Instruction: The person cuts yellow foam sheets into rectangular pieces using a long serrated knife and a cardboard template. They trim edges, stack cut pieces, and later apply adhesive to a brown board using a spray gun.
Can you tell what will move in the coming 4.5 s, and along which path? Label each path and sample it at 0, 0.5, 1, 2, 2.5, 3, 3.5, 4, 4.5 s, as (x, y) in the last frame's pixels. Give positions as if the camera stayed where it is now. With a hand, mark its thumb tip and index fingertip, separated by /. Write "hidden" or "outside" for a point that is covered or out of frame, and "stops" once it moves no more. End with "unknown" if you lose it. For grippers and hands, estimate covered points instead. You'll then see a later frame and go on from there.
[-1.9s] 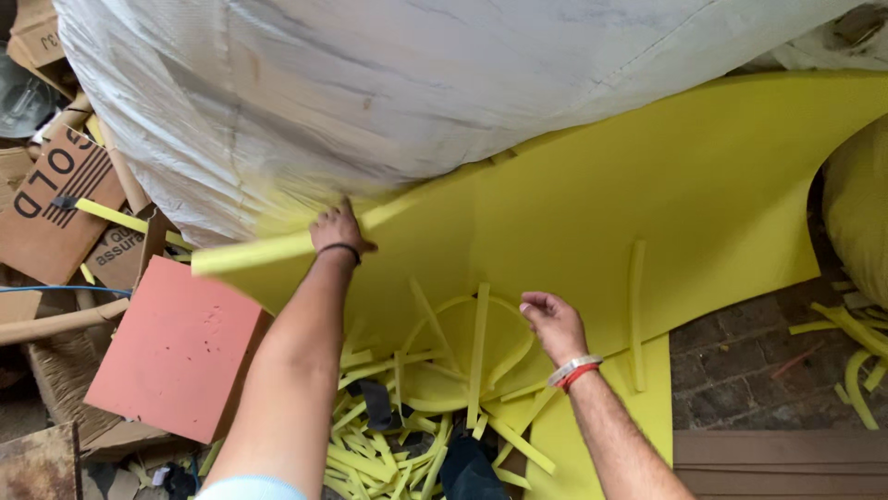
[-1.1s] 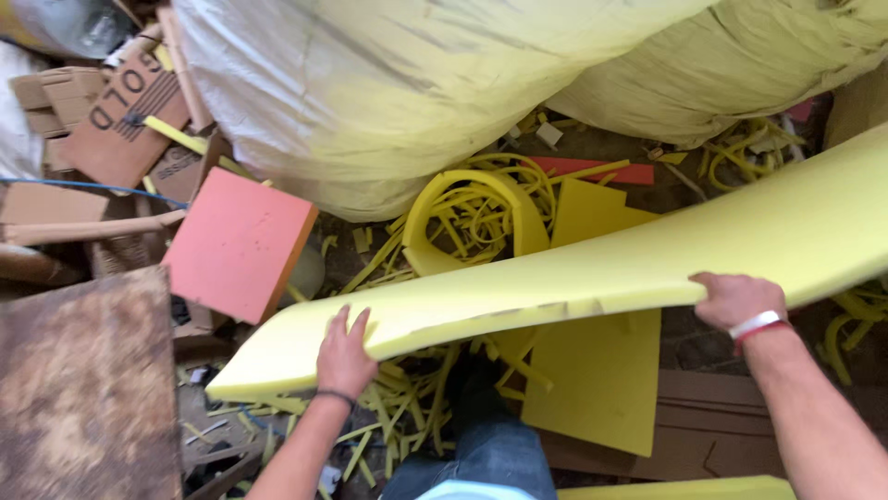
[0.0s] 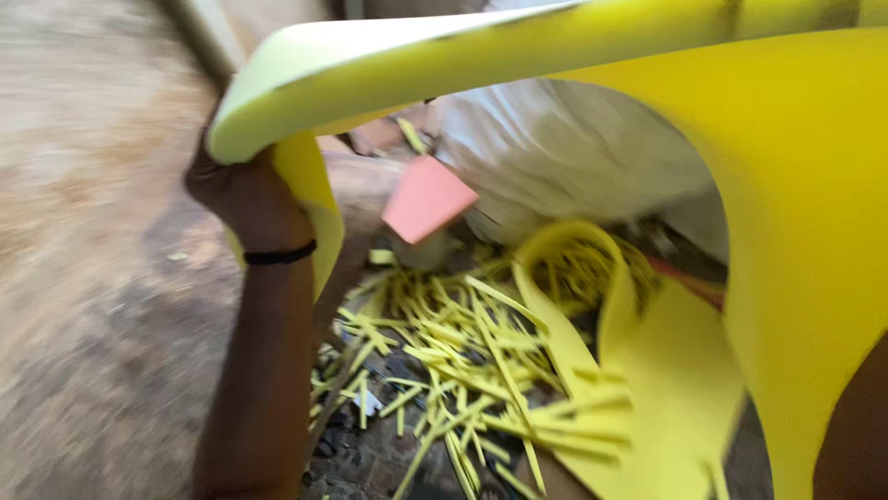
large yellow foam sheet: (666, 69) outside outside (83, 462) (245, 243) stops
left hand: (250, 128)/(243, 112) outside outside outside outside outside outside outside (541, 484)/(524, 491)
right hand: (767, 187)/(770, 167) (238, 131)/(210, 113) (239, 388)/(212, 390) (256, 466)/(256, 445) outside outside outside outside outside

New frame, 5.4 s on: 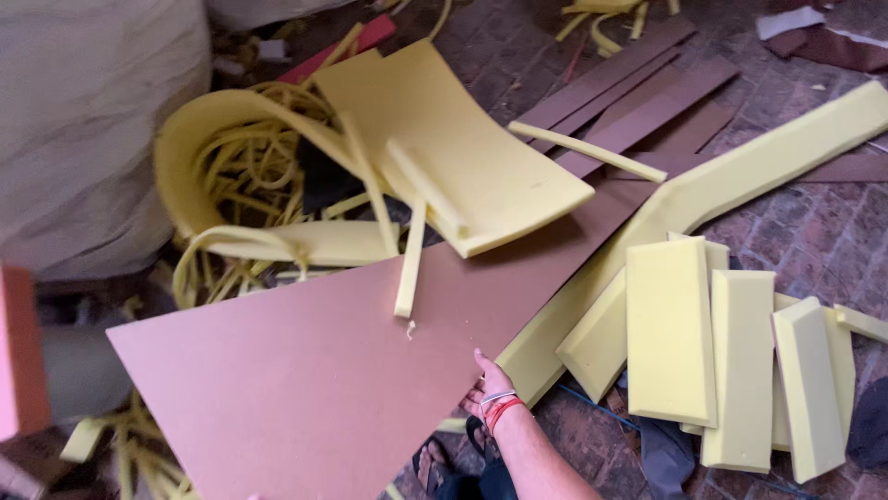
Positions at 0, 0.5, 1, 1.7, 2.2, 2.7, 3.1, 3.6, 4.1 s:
long angled brown board: (416, 333) (363, 427) outside outside hidden hidden outside outside outside
left hand: (297, 439)/(293, 430) outside outside unknown
right hand: (480, 349)/(468, 360) (427, 437)/(423, 434) (437, 445)/(414, 457) (540, 389)/(528, 378) outside/(482, 499) outside outside outside outside

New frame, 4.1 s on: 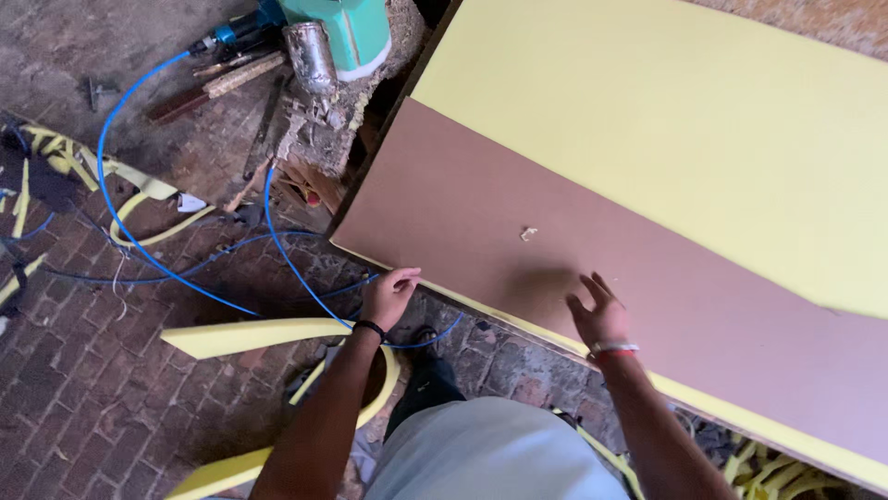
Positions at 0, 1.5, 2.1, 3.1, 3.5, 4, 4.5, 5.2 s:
metal spray gun: (314, 72) (516, 218) (615, 344) outside outside outside outside outside
round metal spray gun lid: (304, 29) (559, 190) (689, 326) outside outside outside outside outside
blue air hose: (289, 261) (227, 303) (410, 419) (567, 449) (662, 460) outside outside outside
left hand: (415, 281)/(416, 272) (440, 280)/(451, 260) (386, 388)/(389, 378) (538, 397)/(530, 384) (669, 386)/(652, 376) (862, 441)/(836, 429) outside outside
right hand: (571, 296)/(586, 274) (453, 259)/(495, 251) (560, 370)/(567, 356) outside outside outside outside outside

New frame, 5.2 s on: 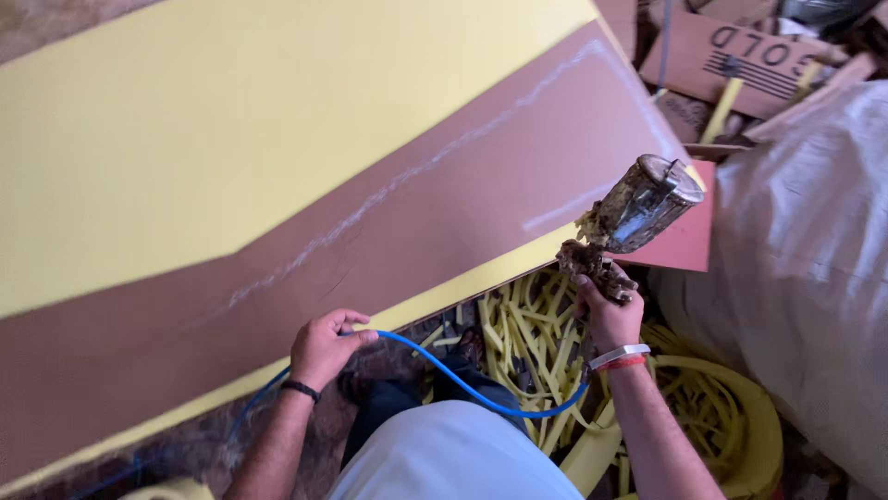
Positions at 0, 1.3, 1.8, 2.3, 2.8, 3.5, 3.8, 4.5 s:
metal spray gun: (624, 225) (511, 282) (604, 245) (646, 215) (702, 191) (775, 187) (697, 153) (269, 160)
round metal spray gun lid: (672, 178) (574, 233) (684, 193) (694, 155) (753, 128) (841, 129) (763, 87) (241, 89)
blue air hose: (472, 392) (354, 462) (434, 431) (512, 410) (547, 385) (568, 370) (539, 362) (356, 378)
left hand: (375, 335)/(364, 322) (257, 410)/(250, 395) (340, 362)/(330, 346) (416, 341)/(407, 322) (445, 336)/(435, 319) (453, 338)/(444, 320) (426, 334)/(416, 319) (253, 434)/(235, 431)
right hand: (581, 278)/(586, 267) (467, 342)/(479, 316) (555, 307)/(566, 283) (608, 284)/(624, 253) (658, 261)/(682, 235) (708, 244)/(728, 218) (645, 222)/(653, 199) (306, 229)/(299, 212)

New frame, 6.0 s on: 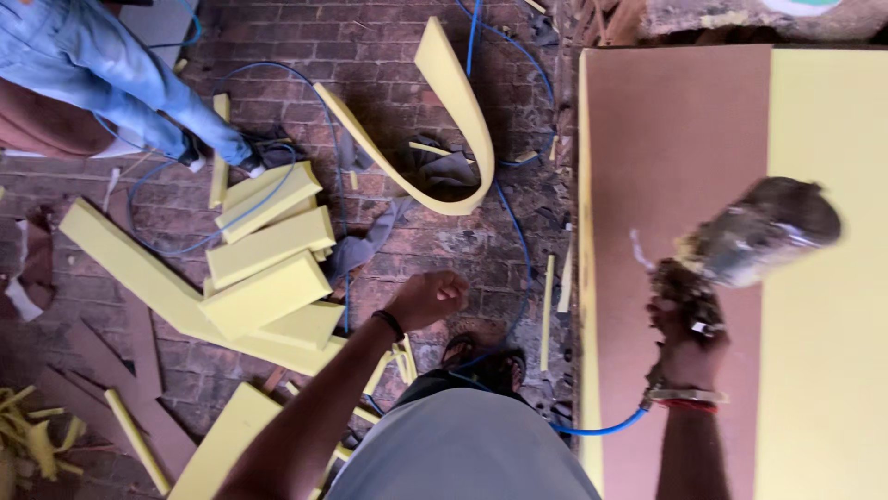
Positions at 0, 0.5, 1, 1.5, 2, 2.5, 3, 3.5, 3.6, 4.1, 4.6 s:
metal spray gun: (728, 257) (786, 393) outside outside outside (524, 457) (544, 389) (416, 456) (376, 490) (107, 428) outside
round metal spray gun lid: (801, 211) (870, 376) outside outside outside outside (631, 399) (680, 249) (672, 248) (649, 254) hidden
blue air hose: (597, 431) outside outside outside (326, 495) (516, 370) (515, 240) (465, 379) (450, 375) (322, 294) (201, 306)
left hand: (465, 303)/(467, 289) (659, 342)/(681, 306) (726, 457)/(787, 444) outside outside (510, 479)/outside (602, 382)/(650, 426) (708, 225)/(675, 273) (696, 219)/(666, 257) (614, 322)/(636, 321) (276, 302)/(280, 315)
right hand: (666, 304)/(675, 287) (705, 431)/(731, 412) outside outside outside (466, 428)/(503, 460) (496, 364)/(527, 400) (404, 392)/(398, 438) (384, 410)/(371, 456) (200, 396)/(183, 404) (11, 338)/(17, 340)

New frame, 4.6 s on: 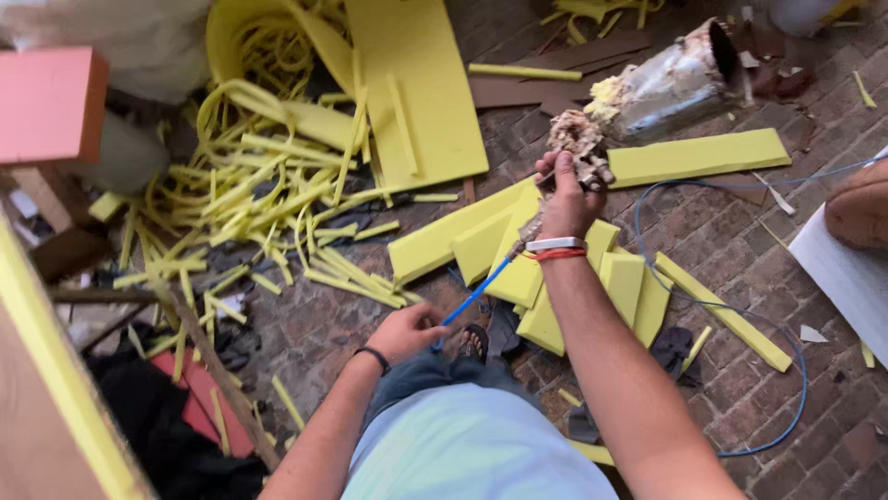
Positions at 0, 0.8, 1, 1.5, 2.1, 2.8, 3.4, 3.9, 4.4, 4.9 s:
metal spray gun: (638, 104) outside outside outside outside outside (887, 41) (867, 72) (867, 91) (822, 131)
blue air hose: (475, 294) (557, 203) (612, 172) (803, 83) outside outside outside (872, 105) (876, 129) (818, 162)
metal adhesive can with handle: (802, 14) (802, 14) (802, 14) (802, 14) (802, 14) (802, 14) (800, 2) (810, 39) (800, 54) (766, 77)
left hand: (434, 342)/(430, 326) (443, 214)/(438, 214) (487, 175)/(484, 171) (662, 64)/(655, 75) outside/(832, 8) outside outside outside (867, 50)/(848, 62) (817, 104)/(804, 110)
right hand: (566, 157)/(564, 158) (816, 119)/(833, 114) (856, 101)/(868, 97) outside outside outside (884, 51)/outside (859, 79)/(865, 85) (862, 102)/(874, 95) (817, 133)/(822, 141)

